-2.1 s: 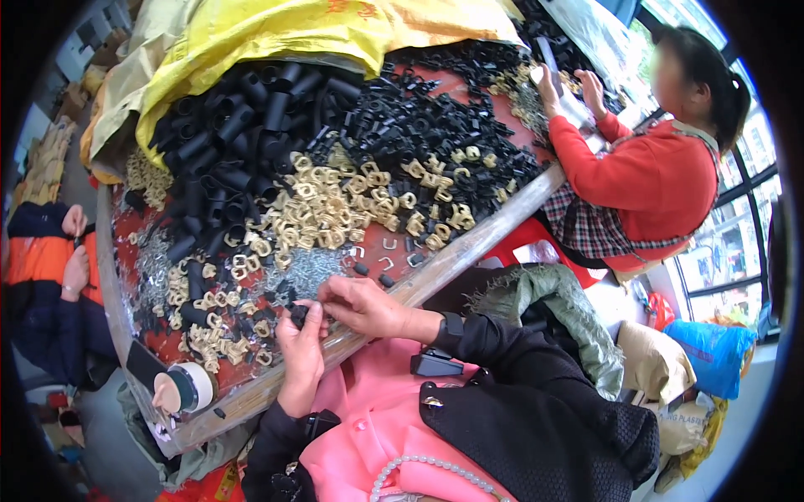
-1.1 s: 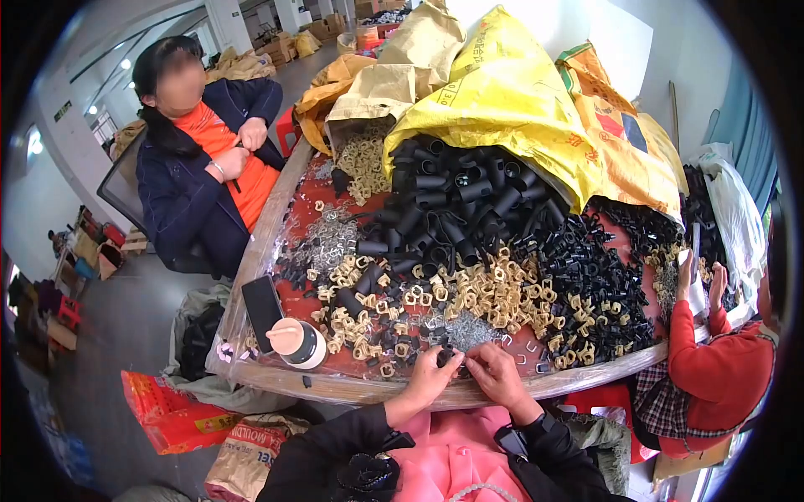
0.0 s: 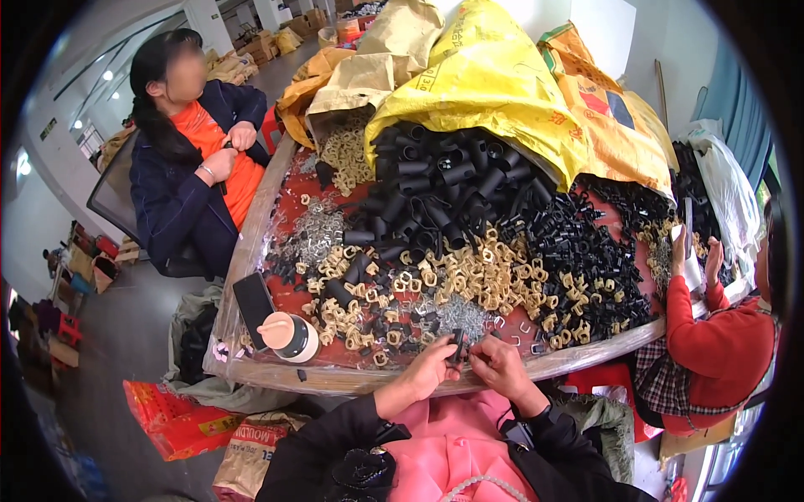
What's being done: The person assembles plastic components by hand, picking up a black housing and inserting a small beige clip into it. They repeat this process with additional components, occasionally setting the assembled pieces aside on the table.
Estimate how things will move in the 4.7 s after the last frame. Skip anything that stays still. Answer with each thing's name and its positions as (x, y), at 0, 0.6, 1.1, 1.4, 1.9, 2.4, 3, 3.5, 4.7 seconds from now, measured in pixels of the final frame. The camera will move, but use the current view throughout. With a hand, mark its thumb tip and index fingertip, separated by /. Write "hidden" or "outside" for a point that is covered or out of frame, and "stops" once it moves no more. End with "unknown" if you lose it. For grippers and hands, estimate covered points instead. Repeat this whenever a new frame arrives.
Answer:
black plastic housing: (456, 346) (469, 355) (470, 357) (467, 352) (468, 351) (461, 348) (460, 346) (464, 335) (458, 337)
left hand: (457, 345)/(466, 340) (463, 355)/(474, 350) (466, 359)/(476, 353) (465, 356)/(475, 355) (457, 353)/(468, 352) (449, 352)/(459, 349) (449, 350)/(459, 347) (455, 342)/(462, 336) (450, 345)/(460, 337)
right hand: (474, 358)/(477, 354) (473, 368)/(474, 361) (472, 368)/(474, 364) (471, 367)/(475, 362) (499, 341)/(501, 333) (503, 329)/(504, 320) (508, 327)/(508, 324) (484, 344)/(486, 339) (476, 346)/(479, 344)

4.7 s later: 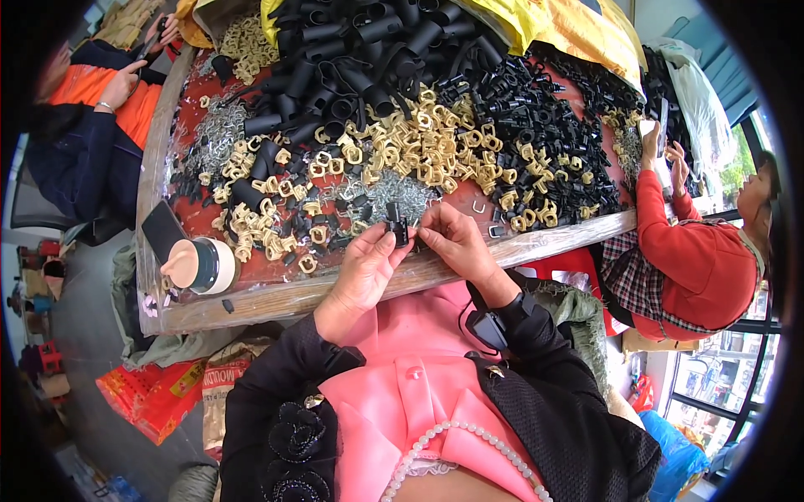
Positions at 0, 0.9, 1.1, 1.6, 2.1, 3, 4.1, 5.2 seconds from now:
black plastic housing: (397, 223) (398, 229) (405, 235) (412, 237) (414, 241) (409, 231) stops
U-shaped metal clip: (416, 228) (428, 228) (409, 243) (411, 250) (412, 257) hidden hidden hidden
beige plastic clip: hidden hidden hidden hidden hidden (424, 233) (407, 251) (407, 244)
left hand: (388, 236)/(400, 224) (388, 238)/(400, 227) (389, 242)/(403, 235) (396, 246)/(409, 240) (400, 253)/(412, 246) (399, 243)/(407, 236) (399, 243)/(410, 243) unknown
right hand: (421, 232)/(425, 230) (430, 233)/(433, 235) (422, 242)/(427, 237) (423, 256)/(424, 247) (442, 225)/(444, 210) (435, 219)/(434, 223) (503, 171)/(508, 164) (495, 173)/(496, 161)

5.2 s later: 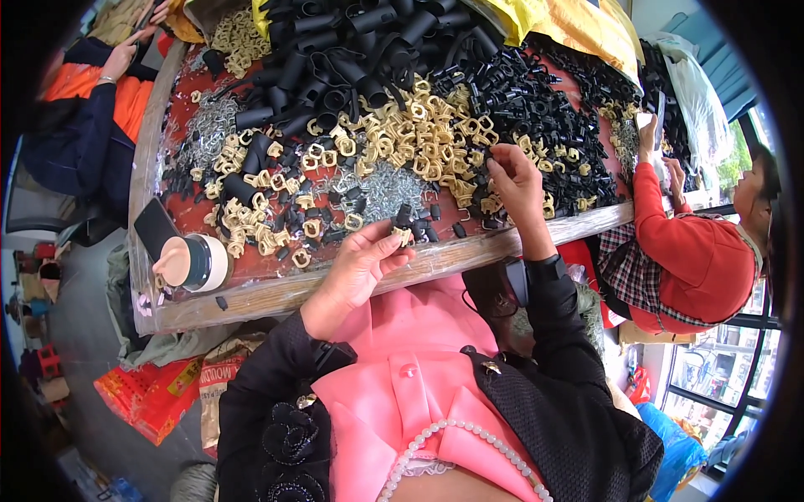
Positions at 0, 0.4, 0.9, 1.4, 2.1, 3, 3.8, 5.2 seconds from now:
black plastic housing: (401, 224) (402, 222) (405, 220) (411, 223) (406, 237) (397, 226) (404, 252) (418, 240)
beige plastic clip: (402, 236) (402, 233) (404, 234) (400, 241) (394, 250) (390, 236) (404, 253) hidden
small black plastic insert: (489, 153) (443, 199) (411, 237) hidden hidden hidden hidden hidden
black plastic tube sleeve: hidden hidden hidden hidden (371, 92) (494, 176) (423, 257) (443, 265)
right hand: (491, 164)/(492, 152) (451, 197)/(445, 185) (419, 240)/(416, 225) (410, 243)/(409, 220) (377, 106)/(379, 86) (511, 151)/(480, 144) (426, 253)/(418, 230) (492, 257)/(413, 216)

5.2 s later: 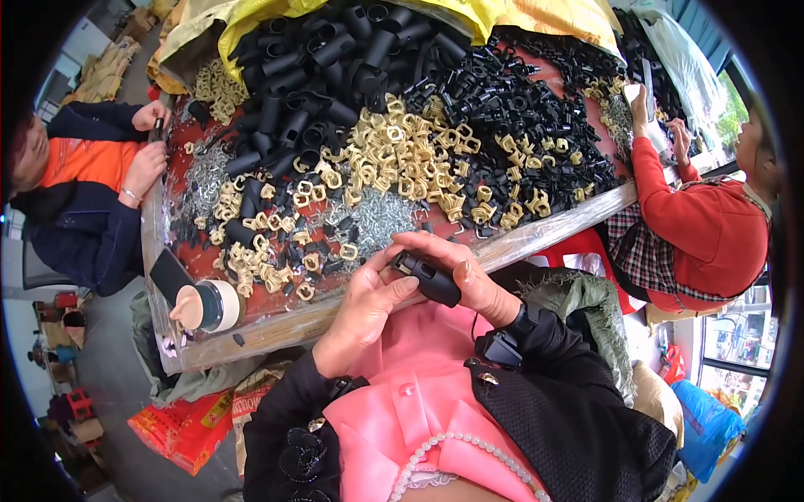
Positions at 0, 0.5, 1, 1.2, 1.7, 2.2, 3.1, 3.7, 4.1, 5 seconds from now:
black plastic tube sleeve: (435, 282) (430, 279) (437, 277) (493, 282) hidden hidden hidden hidden hidden hidden
black plastic housing: hidden hidden hidden hidden hidden hidden (365, 254) (372, 256) (356, 269) (347, 259)
left hand: (412, 280)/(408, 244) (407, 272)/(410, 243) (416, 271)/(416, 243) (421, 266)/(415, 235) (412, 203)/(389, 171) (440, 204)/(437, 190) (352, 249)/(368, 244) (367, 260)/(375, 249) (378, 269)/(376, 256) (374, 255)/(369, 254)
right hand: (474, 272)/(400, 239) (458, 268)/(399, 235) (458, 264)/(418, 256) (516, 264)/(479, 266) (578, 269)/(583, 253) (478, 142)/(484, 136) (436, 238)/(435, 231) (424, 216)/(428, 213) (418, 227)/(423, 223) (381, 251)/(382, 261)

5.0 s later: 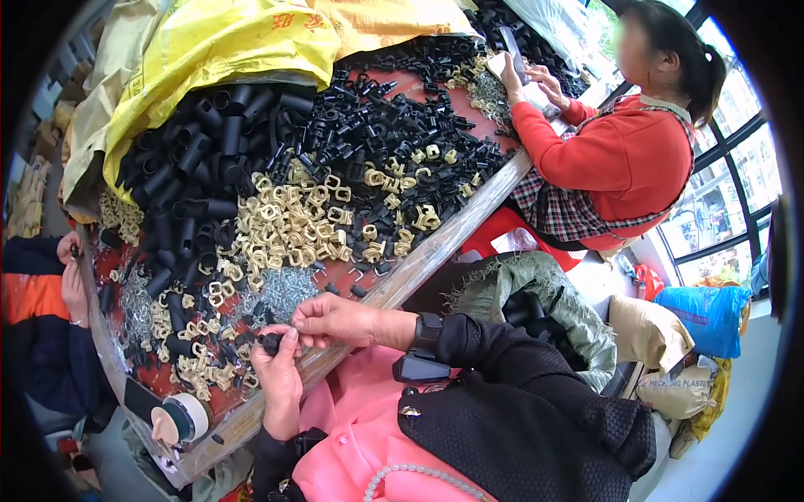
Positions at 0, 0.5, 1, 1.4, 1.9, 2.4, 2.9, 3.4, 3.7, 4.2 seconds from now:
black plastic housing: (270, 343) (268, 346) (269, 343) (269, 342) (264, 339) (282, 330) (300, 322) (309, 322) (306, 322) (299, 322)
left hand: (291, 330)/(287, 331) (289, 333)/(287, 335) (286, 331)/(284, 332) (283, 329)/(283, 329) (272, 324)/(274, 327) (278, 326)/(280, 309) (286, 327)/(303, 319) (305, 332)/(321, 322) (304, 333)/(316, 319) (293, 334)/(299, 322)
right hand: (295, 325)/(300, 333) (295, 330)/(298, 336) (293, 328)/(298, 334) (296, 331)/(300, 324) (292, 332)/(295, 323) (305, 307)/(305, 311) (315, 326)/(314, 318) (325, 332)/(320, 331) (321, 332)/(315, 329) (329, 343)/(314, 332)

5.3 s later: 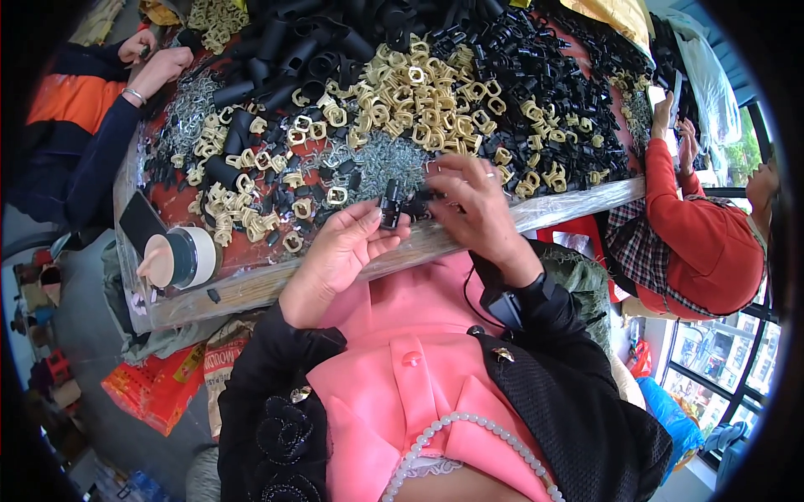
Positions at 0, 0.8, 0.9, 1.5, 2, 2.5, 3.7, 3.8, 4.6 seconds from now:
black plastic housing: (391, 206) (388, 204) (389, 204) (388, 203) (397, 196) (393, 192) (407, 205) (408, 207) (402, 202)
U-shaped metal clip: hidden (469, 202) (469, 202) (468, 197) (413, 200) (408, 198) hidden hidden (403, 212)
left hand: (373, 213)/(387, 206) (372, 210)/(384, 207) (373, 210)/(385, 207) (373, 211)/(384, 204) (383, 209)/(392, 194) (379, 208)/(386, 190) (391, 215)/(406, 210) (392, 216)/(405, 211) (393, 213)/(404, 200)
right hand: (431, 220)/(426, 194) (476, 190)/(478, 182) (474, 190)/(476, 182) (471, 196)/(476, 185) (418, 193)/(428, 196) (416, 193)/(422, 197) (422, 218)/(422, 210) (422, 221)/(422, 212) (450, 185)/(450, 189)

